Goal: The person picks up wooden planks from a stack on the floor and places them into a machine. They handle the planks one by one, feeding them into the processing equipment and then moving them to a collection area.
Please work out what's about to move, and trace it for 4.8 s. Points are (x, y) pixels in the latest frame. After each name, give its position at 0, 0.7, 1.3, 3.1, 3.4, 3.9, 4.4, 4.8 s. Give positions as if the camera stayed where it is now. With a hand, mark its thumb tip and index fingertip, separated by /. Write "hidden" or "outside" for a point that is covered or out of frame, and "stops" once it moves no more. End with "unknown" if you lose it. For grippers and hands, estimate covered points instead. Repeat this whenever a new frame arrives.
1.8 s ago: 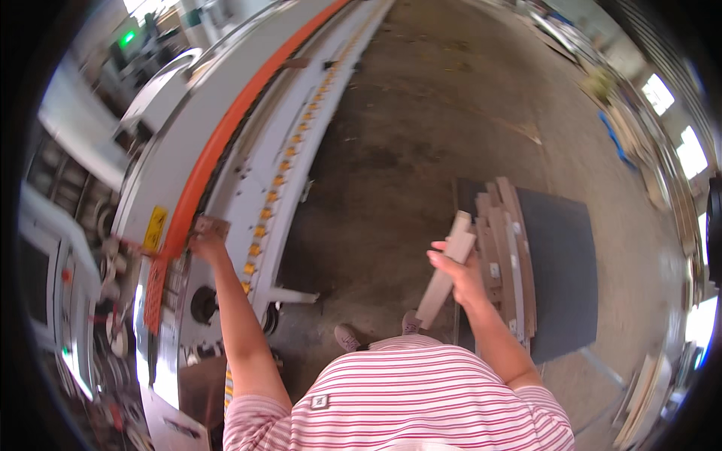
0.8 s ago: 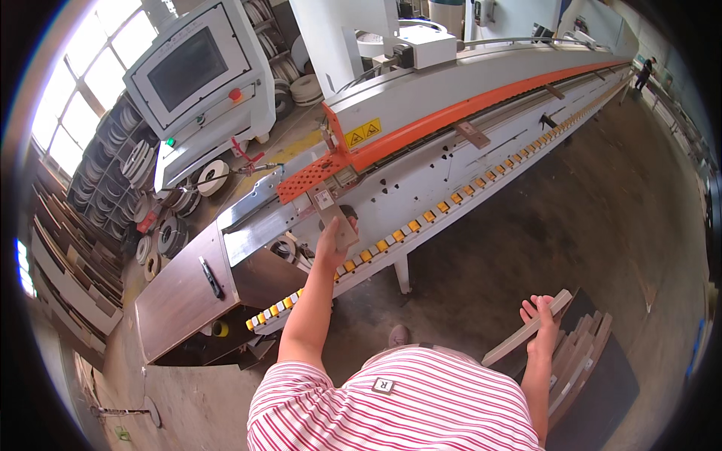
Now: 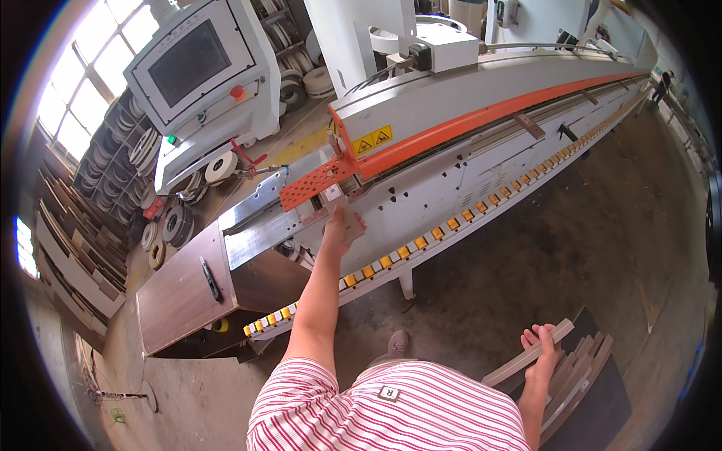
short wooden plank: (342, 211) (385, 178) (539, 107) (539, 107) (539, 107) hidden hidden hidden
short wooden plank: (528, 354) (524, 372) (424, 269) (379, 188) (401, 164) (579, 87) stops
short wooden plank: hidden hidden hidden hidden hidden hidden (515, 421) (534, 394)
medium wooden plank: hidden hidden hidden hidden hidden (563, 424) (563, 424) (580, 382)
left hand: (337, 205)/(350, 209) (394, 169)/(396, 181) (424, 285)/(437, 283) (379, 194)/(378, 189) (397, 168)/(390, 163) (422, 336)/(424, 328) (407, 341)/(406, 337) (400, 355)/(396, 354)
right hand: (544, 329)/(548, 325) (544, 348)/(555, 348) (509, 326)/(510, 318) (507, 351)/(504, 351) (466, 412)/(470, 415) (485, 437)/(494, 439) (504, 416)/(519, 422) (524, 396)/(535, 398)

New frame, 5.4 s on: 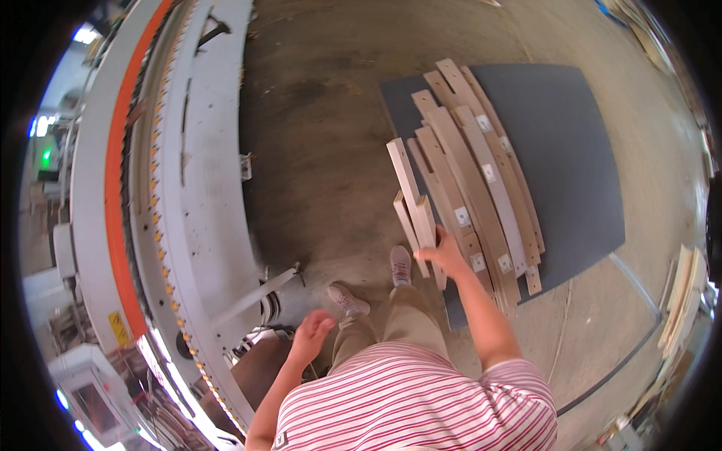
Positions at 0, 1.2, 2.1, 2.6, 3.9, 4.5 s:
short wooden plank: (410, 233) (154, 393) (140, 345) (67, 181) stops
medium wooden plank: (408, 192) (225, 250) (224, 221) (220, 272) (174, 356) (169, 328)
short wooden plank: (431, 239) (310, 272) (297, 273) (287, 312) (272, 298) (274, 284)
left hand: (329, 323)/(327, 313) (182, 344)/(183, 336) (168, 313)/(173, 302) (163, 294)/(169, 286) (181, 349)/(187, 335) (173, 328)/(181, 313)
right hand: (417, 255)/(424, 229) (295, 271)/(297, 241) (290, 277)/(295, 246) (297, 325)/(308, 271) (271, 301)/(272, 277) (276, 288)/(280, 265)

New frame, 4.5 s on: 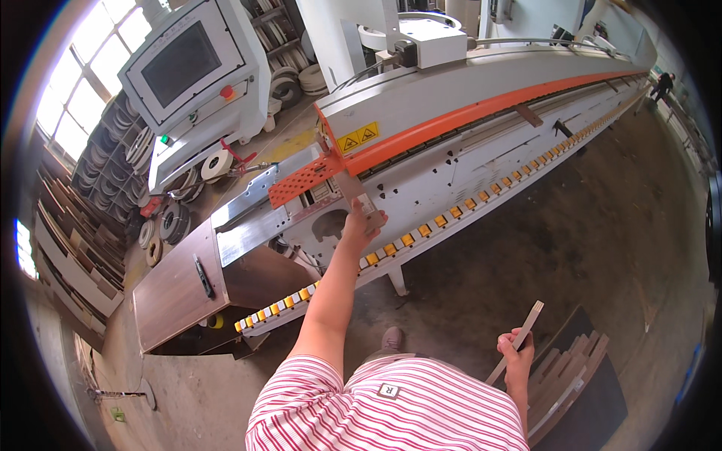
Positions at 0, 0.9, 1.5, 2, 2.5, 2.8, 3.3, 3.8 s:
medium wooden plank: (359, 197) (537, 129) (537, 129) (537, 129) (537, 129) (537, 129) hidden hidden
short wooden plank: (516, 343) (443, 287) (332, 219) (331, 212) (378, 199) (379, 176) (530, 105) (530, 105)
short wooden plank: hidden hidden hidden hidden hidden (505, 431) (504, 437) (528, 412)
left hand: (352, 198)/(371, 205) (433, 317)/(442, 305) (337, 217)/(351, 218) (329, 208)/(345, 213) (372, 194)/(372, 192) (369, 178)/(365, 175) (390, 331)/(395, 319) (419, 348)/(421, 345)
right hand: (502, 340)/(513, 332) (452, 315)/(473, 298) (483, 339)/(481, 338) (487, 336)/(485, 336) (487, 361)/(485, 361) (462, 390)/(464, 391) (481, 429)/(490, 431) (488, 409)/(499, 408)

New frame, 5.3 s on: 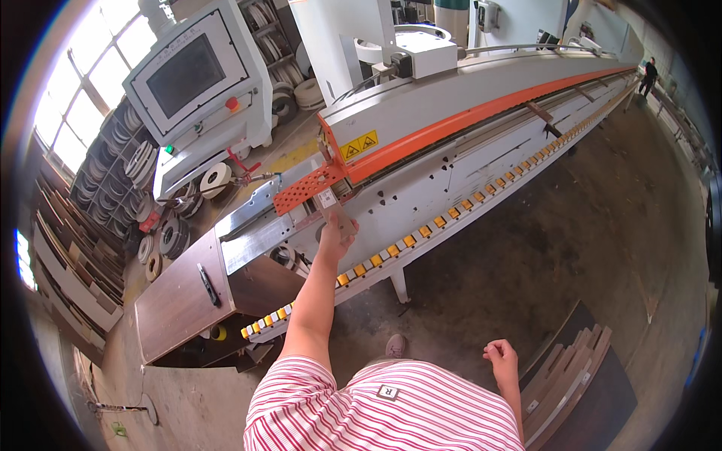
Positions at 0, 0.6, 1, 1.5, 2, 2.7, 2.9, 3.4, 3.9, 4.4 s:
short wooden plank: (335, 212) (401, 200) (524, 120) stops
long wooden plank: hidden hidden (542, 404) (544, 395) (563, 375) (487, 287) (460, 269) (413, 297) (381, 287) (373, 282)
long labeled wooden plank: hidden hidden (544, 407) (541, 394) (541, 373) (464, 329) (457, 298) (442, 307) (425, 313) (404, 306)
left hand: (331, 212)/(347, 217) (367, 199)/(370, 190) (387, 209)/(379, 198) (372, 344)/(374, 337) (508, 371)/(505, 364) (478, 371)/(477, 356) (467, 340)/(463, 304) (391, 255)/(404, 253) (339, 228)/(359, 227) (328, 215)/(348, 215)
right hand: (490, 346)/(488, 347) (488, 369)/(488, 369) (508, 422)/(522, 426) (511, 424)/(528, 425) (507, 444)/(495, 430) (445, 386)/(465, 364) (451, 386)/(454, 359) (457, 395)/(464, 366) (449, 403)/(471, 379) (427, 389)/(451, 368)

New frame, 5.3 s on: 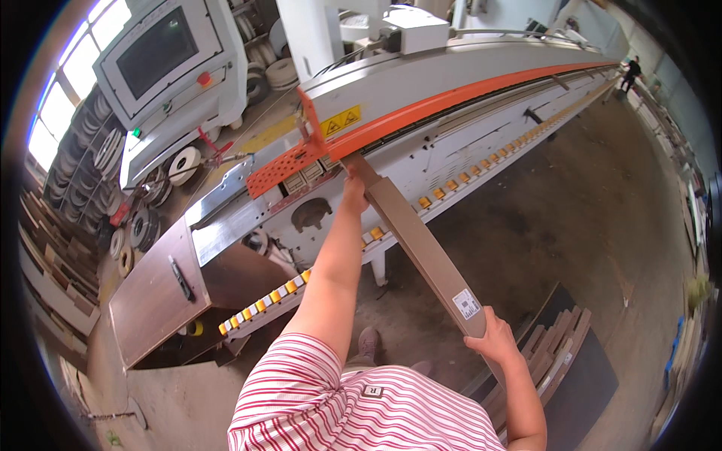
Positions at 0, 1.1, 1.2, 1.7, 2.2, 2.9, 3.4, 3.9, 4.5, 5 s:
long wooden plank: (419, 246) (588, 99) stops
long labeled wooden plank: (432, 257) (356, 287) (357, 284) (364, 256) (456, 262) (583, 100) stops
long labeled wooden plank: hidden hidden hidden hidden hidden (506, 404) (506, 404) (515, 399) (519, 402) (512, 389)
long labeled wooden plank: hidden hidden hidden hidden hidden (514, 391) (513, 386) (513, 388) (510, 400) (499, 381)
left hand: (347, 166)/(363, 172) (316, 194)/(325, 204) (313, 193)/(321, 204) (314, 193)/(319, 206) (346, 169)/(340, 169) (332, 336)/(333, 328) (373, 352)/(374, 349) (362, 348)/(359, 346) (374, 353)/(371, 352) (462, 356)/(459, 359)
right hand: (468, 341)/(484, 313) (399, 336)/(419, 317) (398, 337)/(417, 317) (397, 338)/(418, 316) (435, 303)/(448, 279) (486, 406)/(503, 409) (487, 406)/(506, 408) (488, 411)/(502, 411) (495, 412)/(508, 414) (493, 420)/(488, 400)

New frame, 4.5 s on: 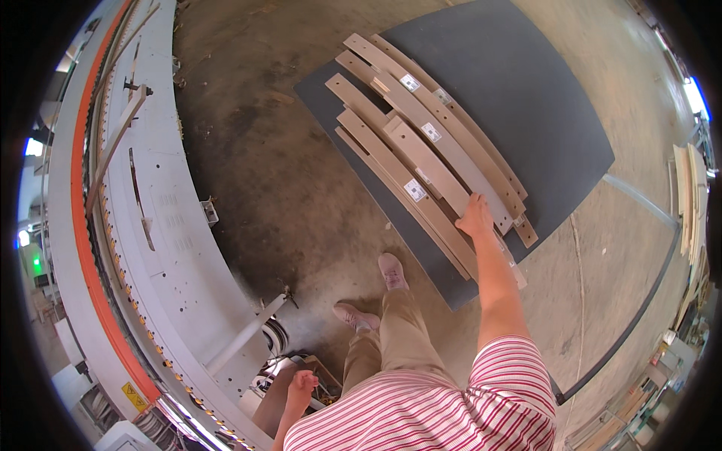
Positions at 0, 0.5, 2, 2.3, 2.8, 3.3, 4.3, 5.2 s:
long labeled wooden plank: (457, 186) (373, 273) (216, 393) (213, 392) (193, 360) (153, 342) stops
long labeled wooden plank: (451, 192) (367, 270) (238, 375) (240, 376) (210, 342) (209, 377) (214, 382) (189, 354)
left hand: (309, 376)/(311, 374) (300, 330)/(315, 318) (190, 381)/(197, 373) (193, 380)/(197, 372) (168, 356)/(172, 347) (198, 381)/(201, 373) (195, 384)/(203, 374) (170, 373)/(170, 372)
right hand: (460, 220)/(473, 199) (415, 313)/(401, 277) (268, 403)/(248, 379) (269, 404)/(251, 379) (236, 366)/(213, 340) (238, 384)/(213, 366) (255, 401)/(231, 378) (225, 363)/(203, 349)

